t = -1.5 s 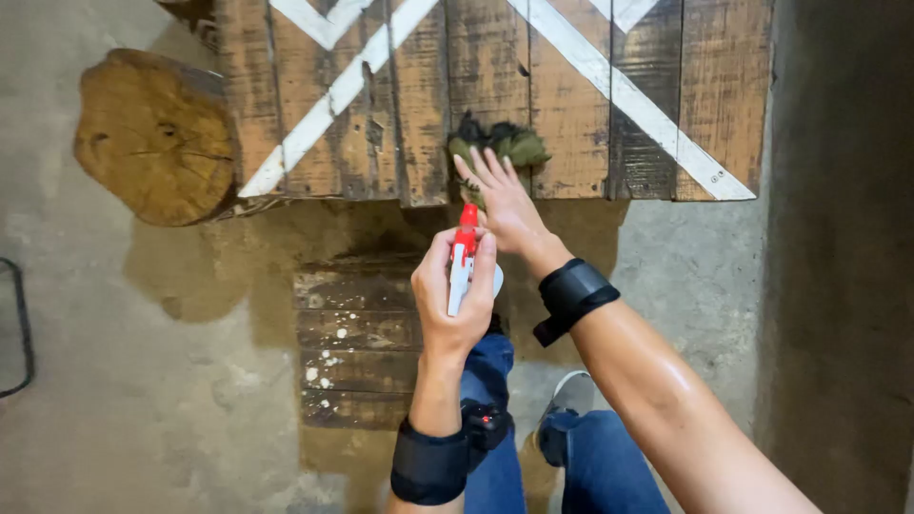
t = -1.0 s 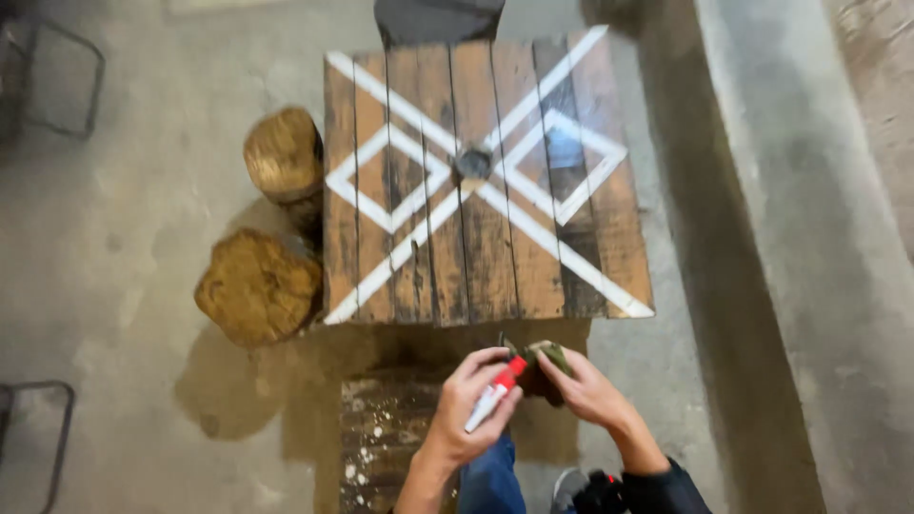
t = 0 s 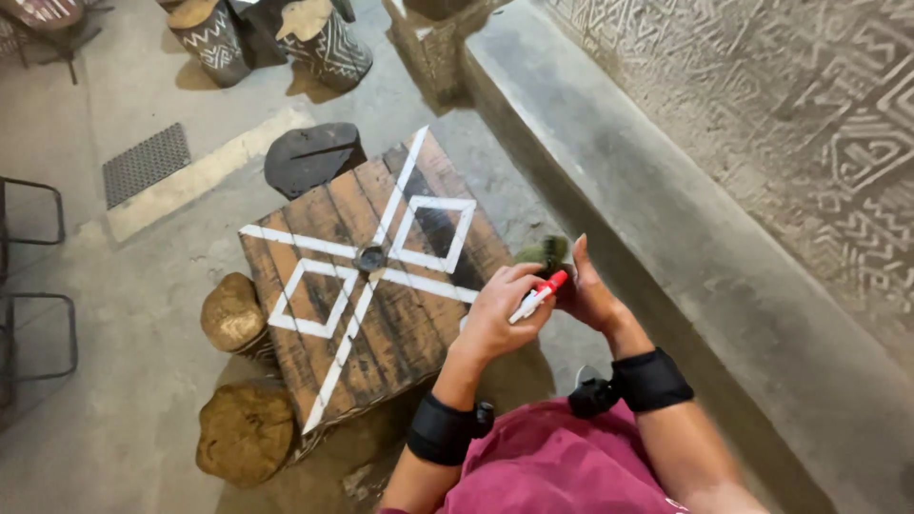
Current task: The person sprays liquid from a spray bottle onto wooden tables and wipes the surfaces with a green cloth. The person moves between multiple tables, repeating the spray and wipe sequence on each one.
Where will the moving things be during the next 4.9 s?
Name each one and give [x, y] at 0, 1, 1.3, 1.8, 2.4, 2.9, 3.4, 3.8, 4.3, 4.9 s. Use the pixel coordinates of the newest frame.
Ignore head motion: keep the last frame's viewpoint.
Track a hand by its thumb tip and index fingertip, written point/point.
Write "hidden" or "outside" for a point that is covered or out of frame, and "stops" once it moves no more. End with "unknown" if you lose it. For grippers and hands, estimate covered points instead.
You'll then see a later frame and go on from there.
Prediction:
white spray bottle with red nozzle: [531, 303] [483, 222] [454, 230] [468, 192] [527, 141] [496, 151] [454, 143] [431, 112] [439, 145] [427, 163]
green cloth: [550, 266] [674, 169] [646, 147] [616, 90] [623, 46] [590, 53] [542, 43] [488, 24] [462, 67] [456, 124]
left hand: [550, 304]/[544, 286] [498, 206]/[488, 195] [467, 207]/[461, 200] [473, 172]/[467, 169] [525, 121]/[517, 123] [493, 131]/[482, 130] [453, 125]/[445, 125] [430, 98]/[425, 101] [430, 132]/[430, 141] [425, 147]/[431, 165]
right hand: [575, 241]/[520, 268] [678, 159]/[662, 153] [648, 146]/[636, 140] [618, 97]/[607, 86] [628, 50]/[614, 45] [596, 56]/[584, 53] [547, 44]/[538, 41] [492, 24]/[484, 24] [468, 68]/[461, 69] [460, 124]/[455, 122]

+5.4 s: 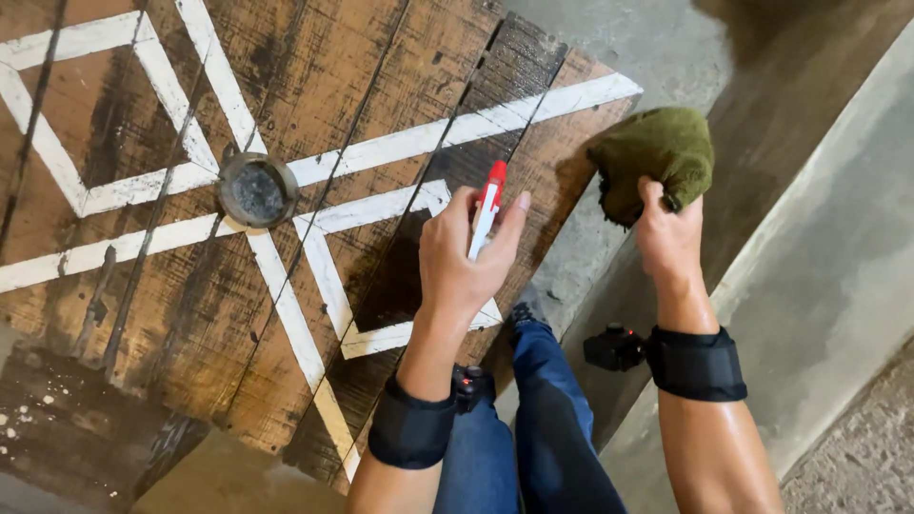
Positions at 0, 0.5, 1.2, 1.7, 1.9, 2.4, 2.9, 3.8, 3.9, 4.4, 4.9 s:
white spray bottle with red nozzle: [484, 217] [456, 165] [376, 145] [347, 149] [350, 155] [349, 132] [364, 93] [405, 86] [387, 82] [359, 104] [266, 121]
green cloth: [651, 161] [610, 95] [554, 71] [509, 103] [504, 79] [474, 20] outside [584, 97] [584, 104] [556, 114] [443, 28]
left hand: [527, 200]/[492, 217] [497, 139]/[479, 141] [411, 116]/[388, 110] [385, 120]/[360, 115] [388, 128]/[360, 119] [380, 104]/[355, 91] [390, 71]/[361, 49] [430, 70]/[415, 64] [416, 70]/[405, 69] [387, 86]/[379, 73] [283, 88]/[279, 80]
right hand: [646, 178]/[653, 153] [572, 113]/[625, 63] [505, 106]/[546, 28] [465, 155]/[477, 87] [459, 116]/[480, 43] [424, 48]/outside [397, 43]/outside [554, 159]/[576, 86] [545, 161]/[580, 95] [506, 154]/[538, 92] [400, 65]/outside

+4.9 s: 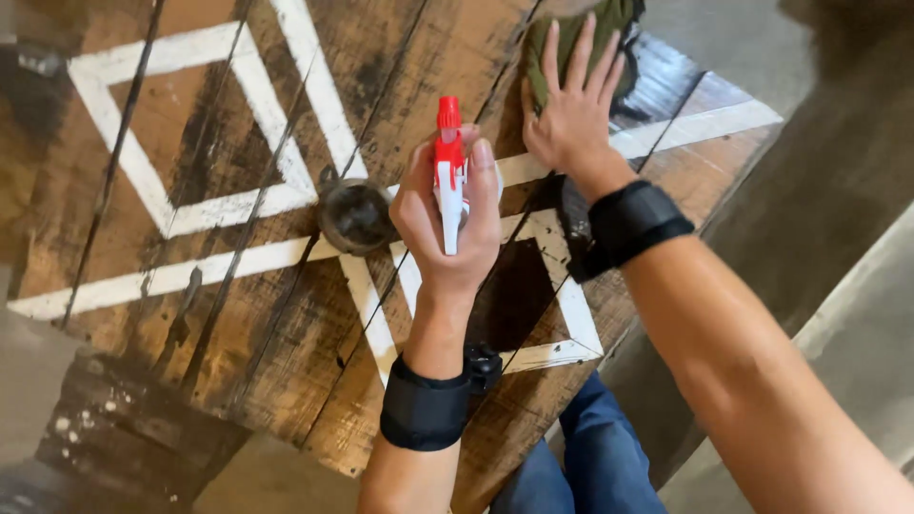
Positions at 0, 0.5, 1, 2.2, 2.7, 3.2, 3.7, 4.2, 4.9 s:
white spray bottle with red nozzle: [453, 180] [381, 241] [365, 247] [568, 248] [550, 257] [448, 274] [374, 335] [474, 336] [488, 426]
green cloth: [578, 54] [451, 125] [442, 119] [719, 167] [701, 163] [592, 154] [458, 187] [560, 186] [658, 244]
left hand: [479, 147]/[470, 135] [385, 209]/[378, 192] [365, 216]/[364, 198] [593, 222]/[586, 199] [574, 233]/[570, 211] [464, 249]/[460, 224] [383, 311]/[378, 288] [491, 314]/[487, 292] [502, 406]/[500, 381]
right hand: [523, 91]/[559, 23] [447, 193]/[410, 135] [444, 194]/[402, 139] [677, 235]/[711, 160] [648, 204]/[687, 143] [526, 175]/[567, 116] [435, 254]/[416, 189] [551, 243]/[550, 175] [604, 294]/[654, 238]

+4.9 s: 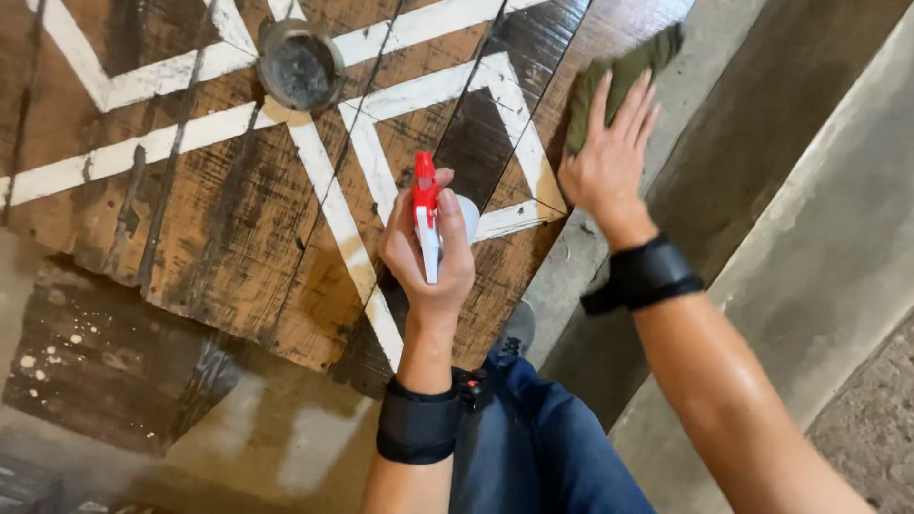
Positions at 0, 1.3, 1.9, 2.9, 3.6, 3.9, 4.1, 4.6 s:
white spray bottle with red nozzle: [433, 221] [406, 454] outside outside hidden outside outside outside
green cloth: [617, 86] [598, 314] outside outside outside outside outside outside
left hand: [444, 192]/[443, 175] [447, 427]/[448, 383] outside outside unknown
right hand: [569, 156]/[612, 78] [670, 318]/[618, 288] outside outside outside outside outside outside

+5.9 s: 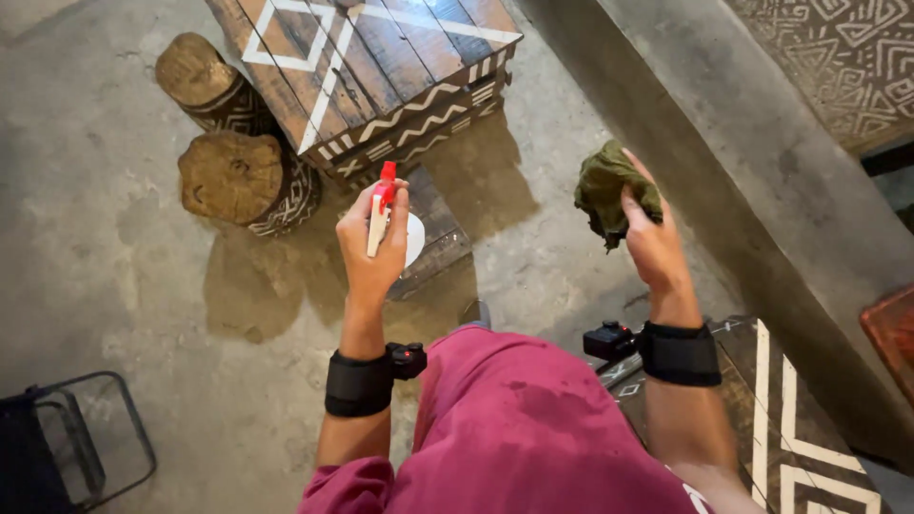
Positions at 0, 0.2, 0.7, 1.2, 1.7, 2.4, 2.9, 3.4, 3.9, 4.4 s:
white spray bottle with red nozzle: [388, 220] [384, 253] [273, 288] [126, 326] [92, 444] outside outside outside outside outside
green cloth: [614, 193] [603, 219] [514, 248] [376, 309] [326, 388] [178, 429] [71, 496] outside outside outside
left hand: [401, 192]/[400, 183] [395, 226]/[395, 217] [288, 266]/[287, 255] [141, 313]/[143, 297] [106, 432]/[116, 416] outside outside outside outside outside
right hand: [624, 188]/[623, 155] [614, 213]/[612, 182] [522, 250]/[524, 225] [385, 309]/[393, 291] [329, 391]/[339, 368] [172, 434]/[190, 408] [63, 508]/[90, 476] outside outside outside

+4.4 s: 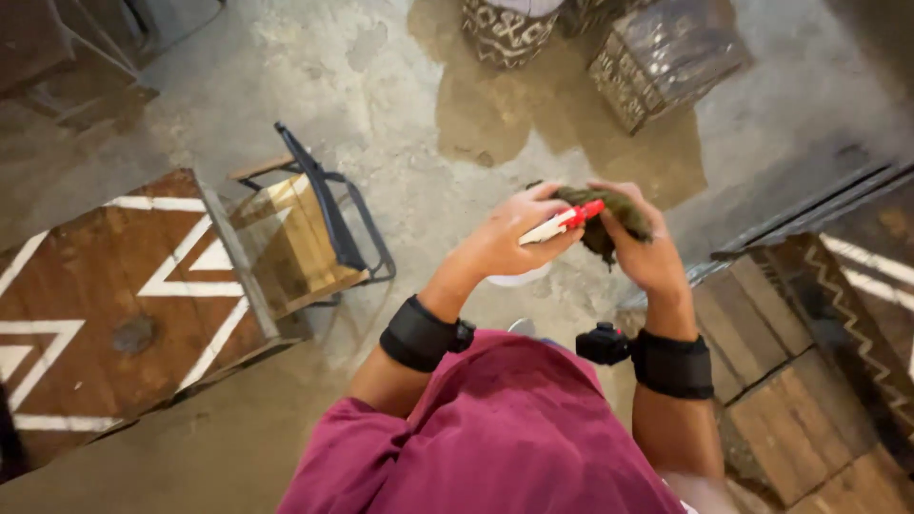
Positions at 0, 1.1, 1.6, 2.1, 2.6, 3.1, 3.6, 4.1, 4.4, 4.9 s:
white spray bottle with red nozzle: [550, 231] [476, 420] [352, 463] [176, 465] outside outside outside outside outside outside
green cloth: [603, 217] [560, 363] [527, 413] [386, 461] outside outside outside outside outside outside
left hand: [576, 238]/[575, 223] [494, 430]/[502, 411] [374, 468]/[379, 448] [193, 473]/[201, 454] outside outside outside outside outside outside
right hand: [599, 211]/[591, 188] [575, 374]/[573, 345] [544, 430]/[557, 400] [390, 483]/[400, 440] outside/[360, 505] outside outside outside outside outside

